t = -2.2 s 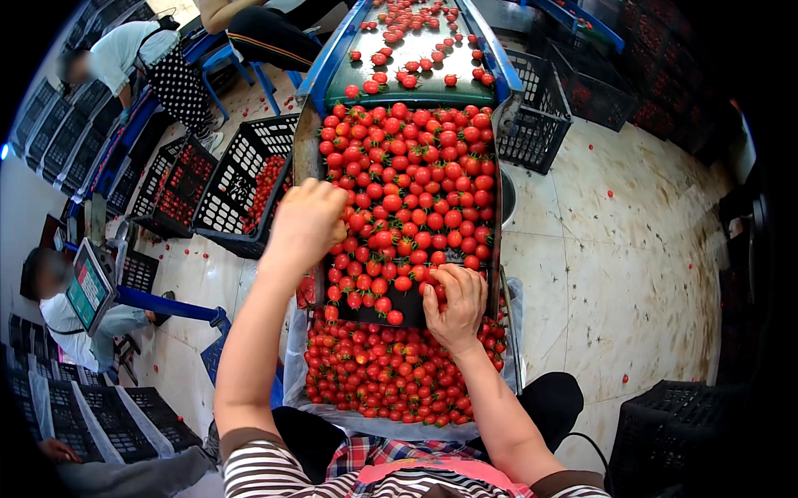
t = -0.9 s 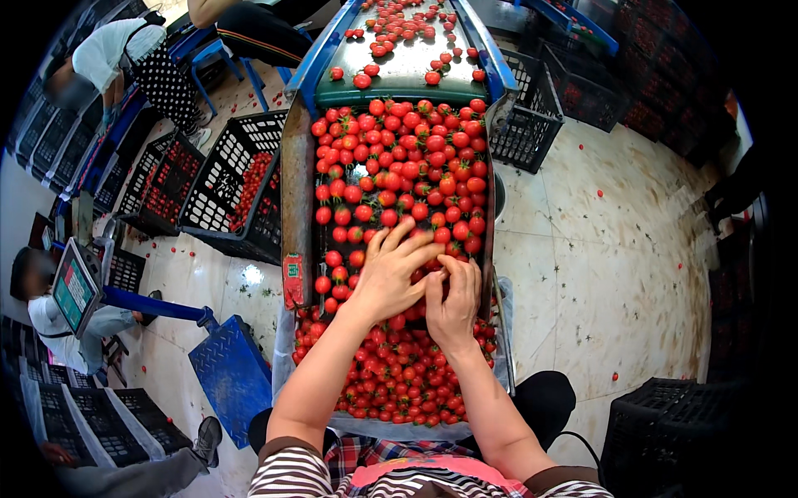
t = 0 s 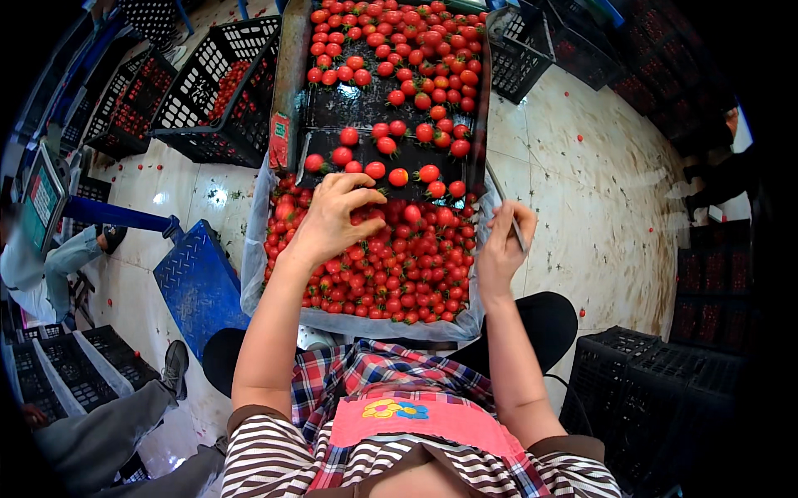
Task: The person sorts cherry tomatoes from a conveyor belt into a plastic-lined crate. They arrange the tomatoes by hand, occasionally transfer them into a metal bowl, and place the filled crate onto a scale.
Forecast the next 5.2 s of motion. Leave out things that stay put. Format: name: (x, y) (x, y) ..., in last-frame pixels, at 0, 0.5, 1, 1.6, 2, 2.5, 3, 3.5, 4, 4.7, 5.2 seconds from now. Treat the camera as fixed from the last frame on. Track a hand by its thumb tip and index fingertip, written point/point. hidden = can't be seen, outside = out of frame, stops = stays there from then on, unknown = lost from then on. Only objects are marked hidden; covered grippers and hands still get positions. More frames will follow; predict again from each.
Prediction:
metal gate lever: (505, 205) (510, 98) (512, 90) stops
dark metal chute gate: (389, 168) (390, 119) stops
a few cherry tomatoes: hidden hidden hidden hidden hidden hidden (313, 271) (183, 102) hidden hidden hidden
left hand: (375, 222)/(379, 202) (295, 218)/(297, 208) (382, 231)/(377, 216) (406, 276)/(403, 260) (328, 244)/(327, 228) (330, 234)/(328, 213) (321, 271)/(313, 254) (159, 121)/(190, 118) (331, 190)/(336, 175) (270, 182)/(268, 173) (381, 226)/(370, 196)
right hand: (501, 208)/(503, 202) (503, 64)/(514, 74) (416, 219)/(418, 201) (426, 250)/(429, 239) (373, 196)/(367, 190) (360, 245)/(349, 232) (357, 259)/(354, 239) (435, 249)/(442, 233) (446, 247)/(461, 234) (448, 245)/(462, 233) (483, 237)/(489, 227)

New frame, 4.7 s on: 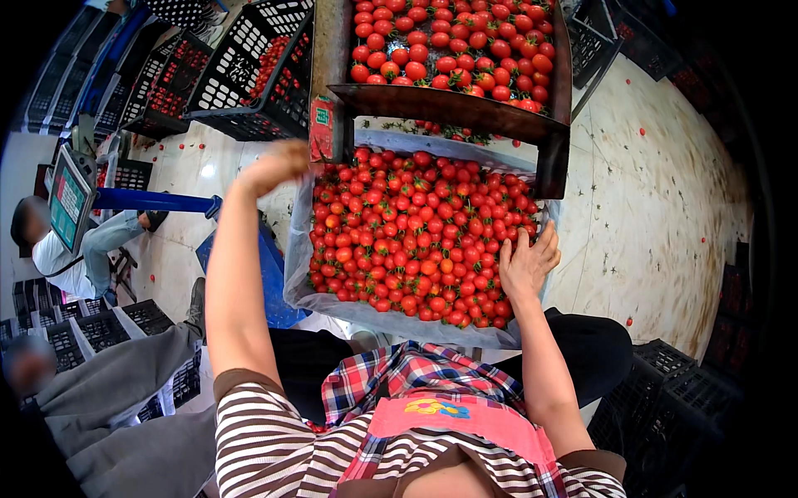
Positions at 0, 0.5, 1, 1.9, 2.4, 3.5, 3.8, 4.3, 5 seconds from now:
left hand: (317, 166)/(315, 156) (438, 217)/(427, 184) (492, 244)/(492, 213) (383, 219)/(377, 202) (309, 197)/(327, 197) (356, 254)/(351, 246) (337, 241)/(314, 226) (265, 163)/(263, 169) (351, 195)/(343, 183)
right hand: (507, 241)/(523, 228) (544, 236)/(551, 225) (514, 242)/(523, 232) (516, 242)/(527, 229) (477, 248)/(484, 231) (463, 276)/(472, 250) (393, 267)/(381, 242) (522, 248)/(545, 226) (530, 279)/(534, 287)

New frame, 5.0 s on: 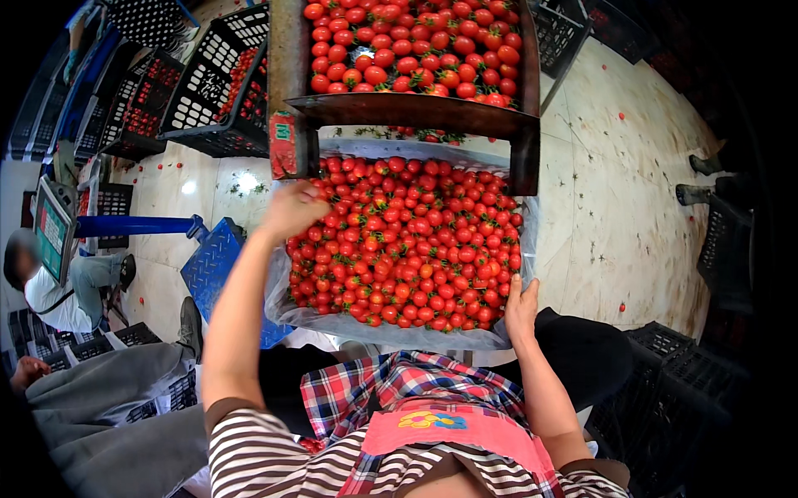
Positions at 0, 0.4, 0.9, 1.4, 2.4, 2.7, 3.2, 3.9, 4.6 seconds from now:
plastic-lined crate full of tomatoes: (404, 244) (399, 238) (397, 220) (396, 235) (394, 237) (396, 271) (371, 266) (316, 276) (197, 300)
left hand: (322, 207)/(313, 195) (278, 278)/(265, 271) (264, 259)/(259, 253) (267, 264)/(262, 255) (290, 271)/(278, 261) (298, 320)/(300, 317) (262, 343)/(254, 328) (231, 381)/(199, 381) (402, 277)/(397, 259)
right hand: (514, 275)/(519, 282) (517, 289)/(517, 298) (515, 277)/(513, 279) (514, 283)/(511, 294) (495, 273)/(499, 280) (501, 291)/(503, 303) (488, 268)/(483, 276) (454, 262)/(452, 279) (601, 194)/(592, 188)

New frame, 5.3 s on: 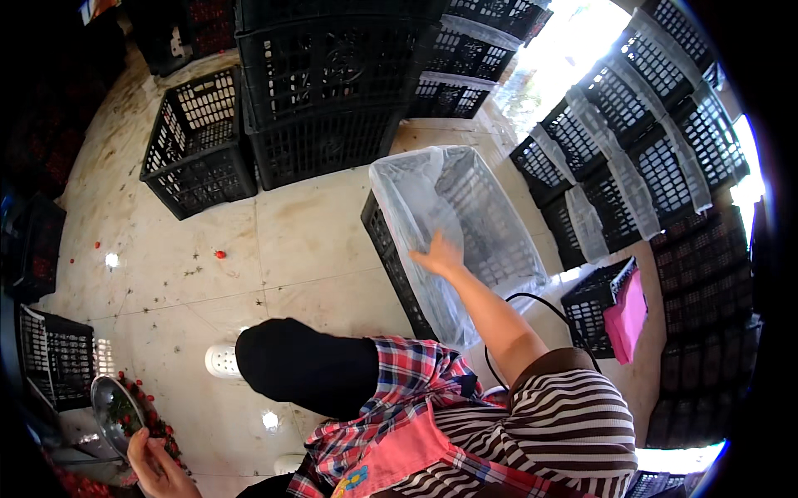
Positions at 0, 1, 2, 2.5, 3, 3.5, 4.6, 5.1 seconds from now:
black crate with plastic liner: (451, 243) (170, 407) (224, 421) (198, 478) outside (215, 475) outside outside
metal gate lever: hidden hidden hidden hidden hidden (68, 429) (68, 418) (151, 473)
left hand: (146, 444)/(138, 431) (213, 495)/(204, 488) (241, 467)/(235, 464) outside outside (285, 489)/(276, 486) outside outside
right hand: (418, 250)/(435, 238) (245, 397)/(238, 408) (200, 355)/(189, 356) (194, 397)/(180, 402) (212, 430)/(188, 422) (273, 448)/(267, 453) unknown

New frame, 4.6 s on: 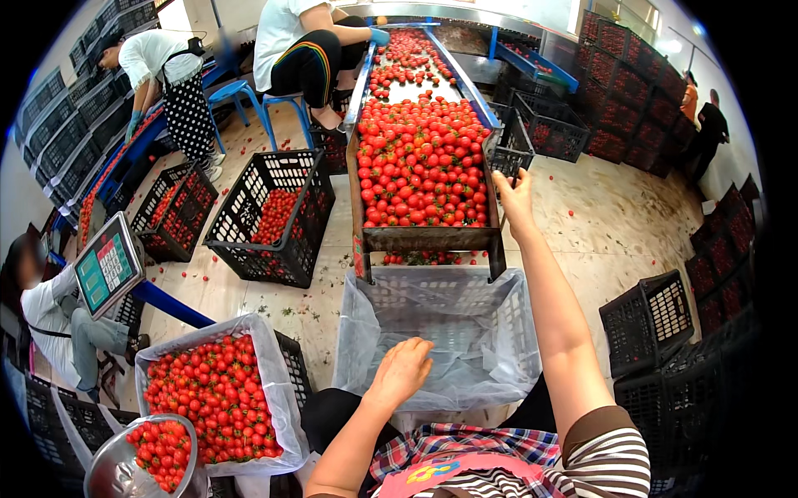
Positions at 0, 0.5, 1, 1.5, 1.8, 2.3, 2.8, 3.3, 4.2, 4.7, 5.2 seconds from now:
metal gate lever: (510, 199) (509, 285) (509, 290) (509, 290) (509, 290) (509, 290) (509, 290) (509, 290) (509, 290) hidden hidden
dark metal chute gate: (429, 239) (417, 282) stops
red cherry tomato: hidden hidden hidden (382, 246) (275, 164) hidden hidden hidden hidden hidden hidden
red cherry tomato: hidden hidden hidden hidden hidden hidden hidden hidden hidden (422, 242) (259, 183)
left hand: (428, 362)/(430, 346) (427, 247)/(389, 212) (383, 227)/(375, 217) (375, 246)/(380, 239) (285, 178)/(314, 173) (424, 256)/(413, 232) (420, 252)/(406, 234) (405, 264)/(393, 251) (423, 242)/(420, 240) (432, 247)/(420, 233) (259, 189)/(249, 189)
right hand: (494, 171)/(514, 168) (518, 276)/(505, 277) (402, 266)/(405, 239) (402, 264)/(404, 240) (406, 262)/(408, 239) (435, 254)/(436, 233) (432, 248)/(433, 224) (433, 260)/(431, 247) (436, 256)/(439, 240) (432, 257)/(436, 230) (423, 254)/(424, 232)

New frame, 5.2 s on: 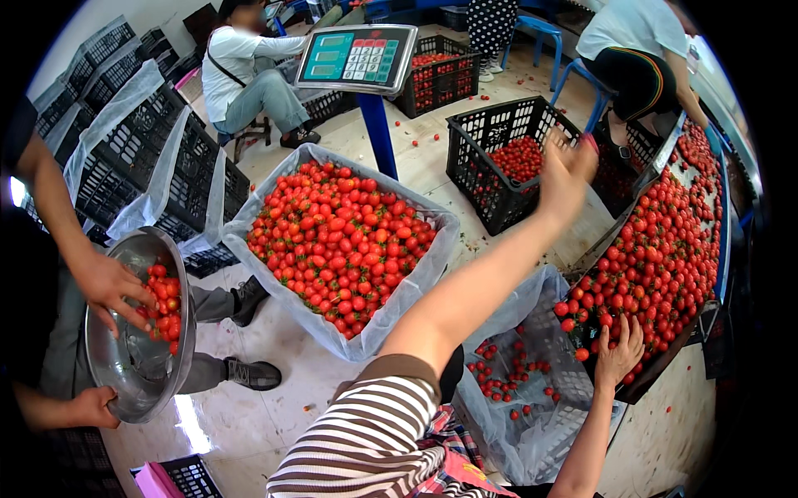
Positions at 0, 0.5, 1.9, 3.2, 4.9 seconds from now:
left hand: (585, 150)/(572, 138) (312, 198)/(294, 191) (332, 198)/(334, 191) (420, 254)/(419, 235) (302, 241)/(299, 234)
right hand: (608, 328)/(625, 315) (612, 330)/(628, 317) (628, 338)/(641, 326) stops

